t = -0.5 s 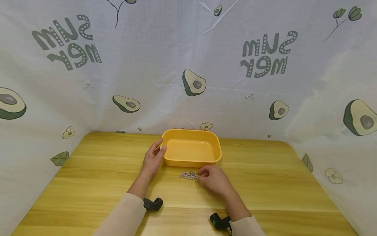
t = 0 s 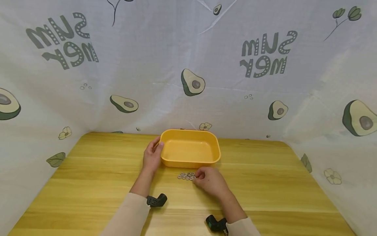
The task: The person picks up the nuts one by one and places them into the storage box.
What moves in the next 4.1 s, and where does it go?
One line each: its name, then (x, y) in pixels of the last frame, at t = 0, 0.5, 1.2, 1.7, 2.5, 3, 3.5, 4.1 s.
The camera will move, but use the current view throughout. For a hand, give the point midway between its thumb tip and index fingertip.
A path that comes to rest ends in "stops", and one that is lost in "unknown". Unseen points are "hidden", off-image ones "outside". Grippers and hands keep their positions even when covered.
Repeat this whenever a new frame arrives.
small silver hex nut: (194, 178) (194, 177) (193, 174) (195, 167) (195, 151) (192, 150) (191, 150) hidden
right hand: (201, 181) (201, 181) (201, 178) (202, 170) (203, 153) (199, 152) stops

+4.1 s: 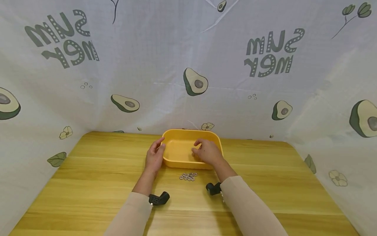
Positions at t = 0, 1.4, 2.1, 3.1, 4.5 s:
right hand: (200, 150) (204, 155) (205, 176) (202, 182) (204, 174)

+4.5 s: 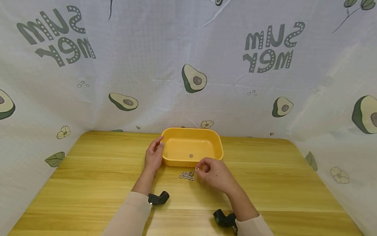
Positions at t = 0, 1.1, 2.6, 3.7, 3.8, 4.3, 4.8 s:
small silver hex nut: (197, 168) (191, 144) (186, 152) stops
right hand: (203, 172) (198, 146) (192, 145) (197, 167) (197, 169) (201, 182) (199, 181)

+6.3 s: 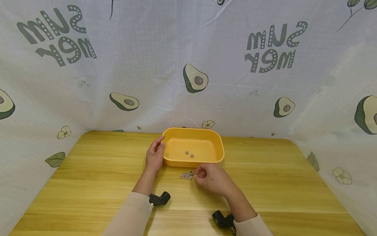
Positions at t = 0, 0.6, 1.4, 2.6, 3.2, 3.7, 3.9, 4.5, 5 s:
small silver hex nut: (196, 176) (196, 167) (195, 145) (195, 151) (197, 154) stops
right hand: (203, 180) (203, 171) (202, 147) (202, 146) (203, 140) (206, 141) (205, 146) (201, 167) (200, 179)

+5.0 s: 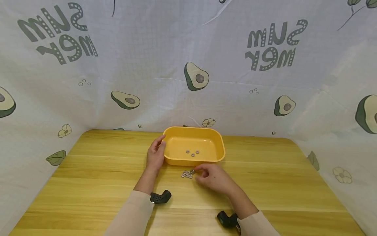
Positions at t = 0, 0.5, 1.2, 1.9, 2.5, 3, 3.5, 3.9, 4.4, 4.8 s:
darker steel hex nut: (193, 171) (193, 173) (194, 176) (195, 174) (199, 161) (198, 150) (194, 145) (195, 144) (195, 149) (195, 149)
right hand: (201, 177) (199, 178) (200, 180) (202, 178) (205, 166) (205, 153) (201, 147) (202, 146) (202, 144) (203, 139)

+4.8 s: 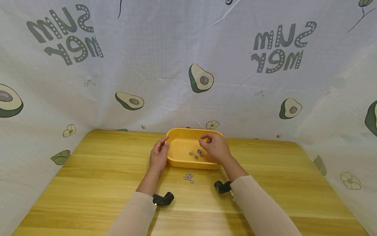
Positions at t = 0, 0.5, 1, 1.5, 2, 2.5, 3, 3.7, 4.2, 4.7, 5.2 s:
small silver hex nut: (192, 182) (192, 182) (192, 182) (192, 182) (192, 182) (191, 182) (193, 178) (202, 160) (203, 147) stops
right hand: (206, 141) (206, 148) (201, 169) (200, 182) (198, 184) (198, 187) (200, 183) (209, 164) (210, 150) (209, 147) (209, 146)

